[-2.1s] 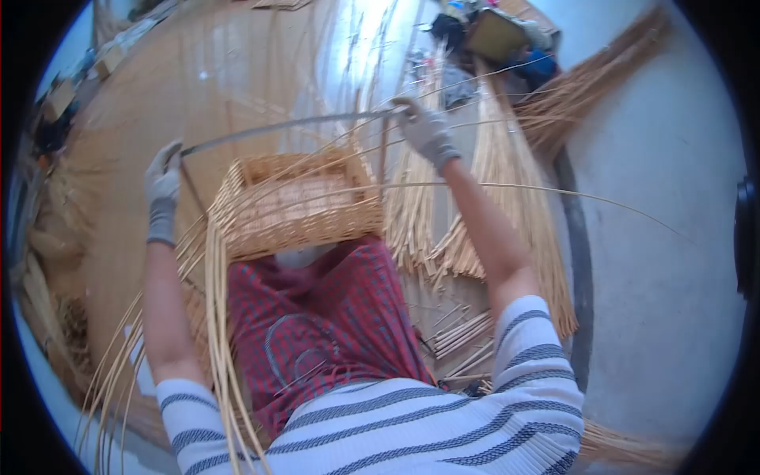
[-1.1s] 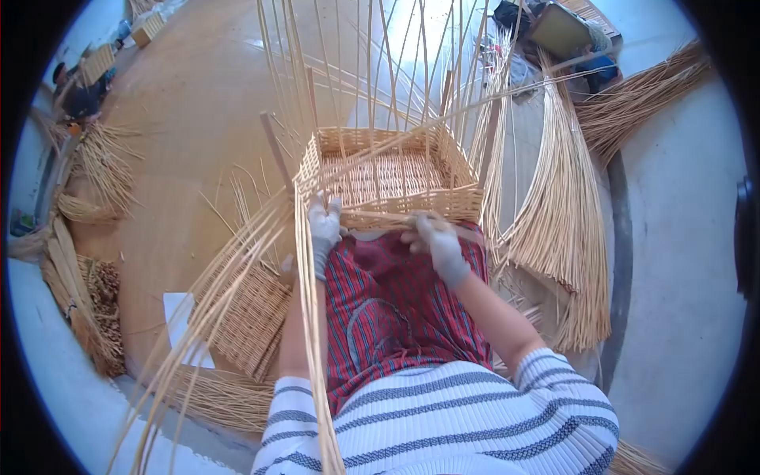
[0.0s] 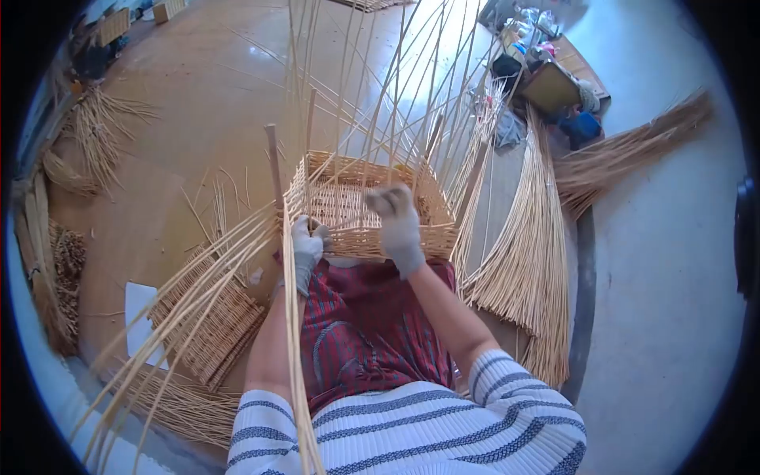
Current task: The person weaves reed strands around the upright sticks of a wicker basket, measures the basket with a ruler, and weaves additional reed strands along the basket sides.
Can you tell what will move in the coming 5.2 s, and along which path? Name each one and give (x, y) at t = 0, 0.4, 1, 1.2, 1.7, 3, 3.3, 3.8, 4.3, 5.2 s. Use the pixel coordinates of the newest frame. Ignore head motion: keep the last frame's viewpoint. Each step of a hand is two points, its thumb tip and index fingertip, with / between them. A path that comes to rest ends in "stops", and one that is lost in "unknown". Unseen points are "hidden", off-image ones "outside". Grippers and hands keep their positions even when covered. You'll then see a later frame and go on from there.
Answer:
reed strand: (354, 221) (369, 230) (408, 227) (391, 201) (390, 206) hidden hidden hidden hidden hidden
left hand: (322, 225)/(316, 225) (321, 221)/(315, 226) (376, 225)/(368, 222) (371, 214)/(368, 224) (365, 214)/(363, 223) (419, 230)/(414, 223) (272, 265)/(258, 256) (241, 290)/(251, 276) (246, 280)/(246, 259) (257, 256)/(259, 241)
right hand: (376, 200)/(379, 188) (418, 215)/(408, 208) (417, 225)/(429, 216) (400, 165)/(398, 139) (392, 153)/(407, 123) (424, 245)/(440, 215) (422, 250)/(445, 219) (260, 371)/(231, 334) (262, 326)/(248, 305) (340, 301)/(347, 301)

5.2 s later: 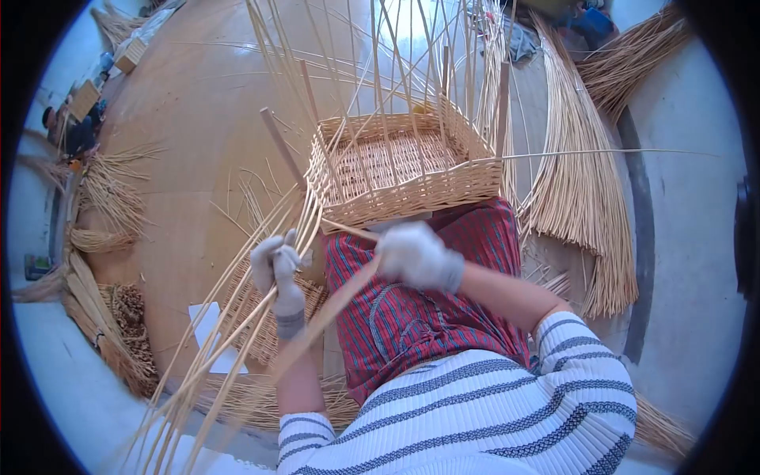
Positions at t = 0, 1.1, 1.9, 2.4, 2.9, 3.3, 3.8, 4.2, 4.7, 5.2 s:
reed strand: (362, 277) (341, 141) (423, 179) (449, 172) (473, 160) (497, 161) (499, 99) (524, 155) (425, 198) (495, 80)
left hand: (281, 252)/(277, 237) (341, 202)/(320, 196) (383, 186)/(377, 184) (380, 165)/(368, 168) (423, 170)/(417, 175) (422, 169)/(414, 163) (465, 154)/(460, 166) (483, 179)/(479, 135) (444, 162)/(443, 148) (510, 93)/(503, 82)
right hand: (379, 273)/(388, 270) (351, 152)/(347, 139) (427, 170)/(419, 172) (473, 150)/(462, 151) (480, 151)/(486, 143) (503, 156)/(507, 140) (494, 79)/(512, 48) (550, 133)/(547, 122) (481, 156)/(480, 136) (479, 145)/(488, 147)

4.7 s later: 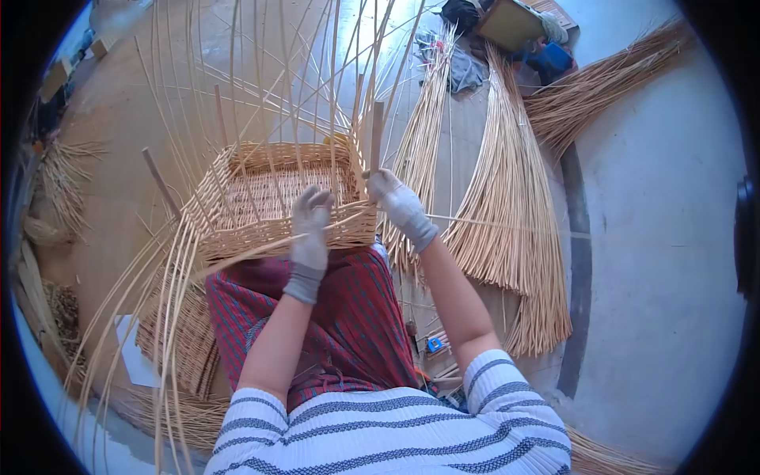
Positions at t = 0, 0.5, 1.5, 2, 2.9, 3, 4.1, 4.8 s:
reed strand: (291, 240) (385, 114) hidden hidden hidden hidden hidden hidden
reed strand: hidden hidden (207, 394) (372, 183) (327, 197) (318, 207) (365, 137) hidden
left hand: (313, 203)/(316, 188) (399, 128)/(398, 116) (196, 285)/(177, 260) (193, 288)/(185, 272) (247, 212)/(234, 224) (247, 211)/(238, 219) (335, 199)/(330, 203) (198, 268)/(197, 266)
right hand: (363, 196)/(367, 174) (366, 183)/(377, 185) (220, 377)/(199, 376) (307, 200)/(316, 198) (323, 197)/(318, 194) (304, 210)/(307, 208) (366, 141)/(375, 122) (345, 220)/(360, 185)

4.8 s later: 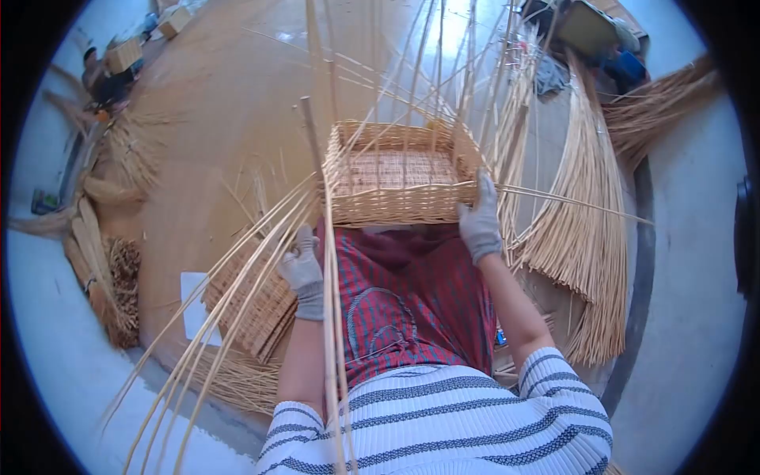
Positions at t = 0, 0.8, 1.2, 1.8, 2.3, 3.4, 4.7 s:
reed strand: hidden (404, 185) (443, 179) (336, 80) (465, 185) (445, 109) (395, 255)
left hand: (306, 228)/(303, 227) (269, 241)/(272, 223) (348, 204)/(328, 191) (338, 191)/(332, 192) (339, 220)/(331, 211) (425, 176)/(418, 187) (488, 187)/(480, 157)
right hand: (457, 200)/(475, 170) (449, 160)/(424, 178) (427, 180)/(426, 176) (335, 113)/(342, 80) (459, 183)/(458, 181) (449, 128)/(455, 113) (471, 188)/(477, 157)

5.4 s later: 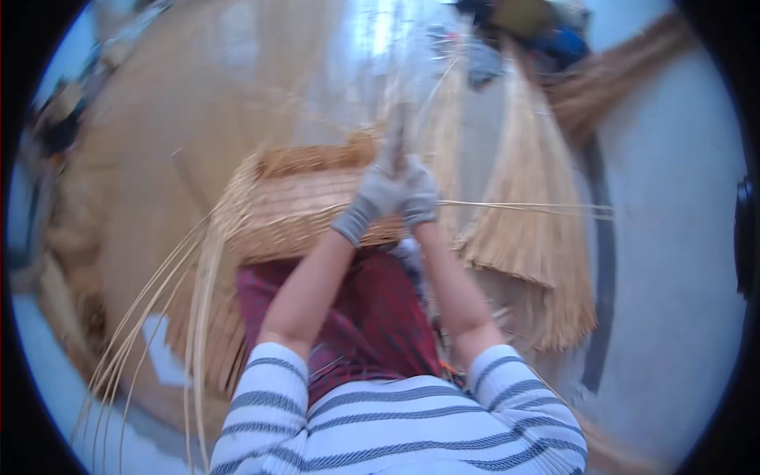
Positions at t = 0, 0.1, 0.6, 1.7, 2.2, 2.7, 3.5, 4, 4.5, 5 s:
reed strand: hidden hidden hidden (354, 210) (334, 205) (366, 207) (365, 107) hidden hidden hidden
left hand: (406, 174)/(398, 141) (315, 236)/(306, 219) (255, 267)/(235, 251) (270, 221)/(266, 216) (277, 214)/(266, 222) (314, 205)/(310, 207) (360, 187)/(348, 185) (285, 250)/(280, 240) (197, 321)/(202, 286) (211, 287)/(198, 253)
right hand: (392, 172)/(405, 171) (401, 171)/(416, 160) (241, 175)/(282, 166) (352, 207)/(351, 206) (350, 192)/(344, 189) (372, 198)/(372, 194) (378, 129)/(373, 106) (385, 206)/(396, 175) (212, 373)/(179, 360) (214, 370)/(206, 355)

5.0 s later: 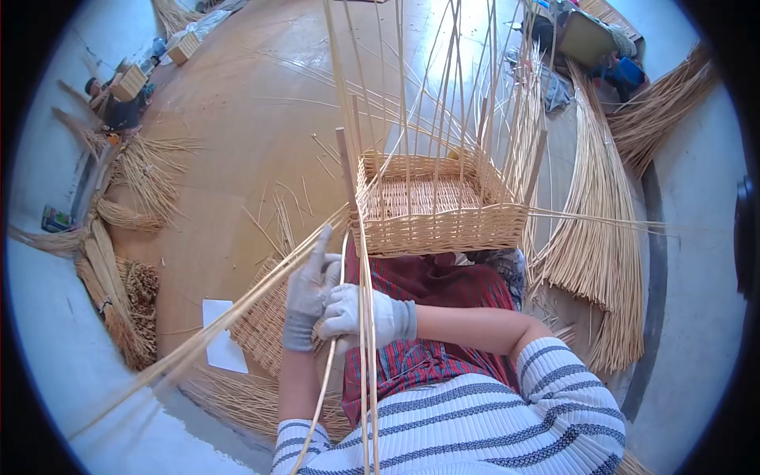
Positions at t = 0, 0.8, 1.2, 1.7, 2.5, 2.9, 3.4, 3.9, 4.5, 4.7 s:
rectangular wicker basket: (437, 204) (437, 204) (437, 204) (426, 199) (424, 203) (434, 205) (434, 206) (431, 203) (425, 204) (421, 204)
reed strand: (330, 356) (334, 362) (376, 273) (412, 343) (420, 172) (383, 213) (478, 212) (475, 200) (497, 172) (501, 136)
left hand: (338, 269)/(327, 234) (370, 266)/(374, 224) (363, 274)/(350, 253) (356, 248)/(366, 212) (369, 220)/(351, 201) (365, 217)/(362, 216) (401, 204)/(396, 202) (415, 204)/(402, 209) (455, 206)/(445, 209) (452, 200)/(440, 209)
right hand: (337, 350)/(331, 335) (342, 354)/(337, 340) (382, 303)/(381, 291) (368, 301)/(365, 299) (414, 171)/(431, 145) (374, 217)/(379, 215) (462, 220)/(468, 212) (481, 197)/(484, 184) (492, 180)/(499, 165) (494, 158)/(501, 133)

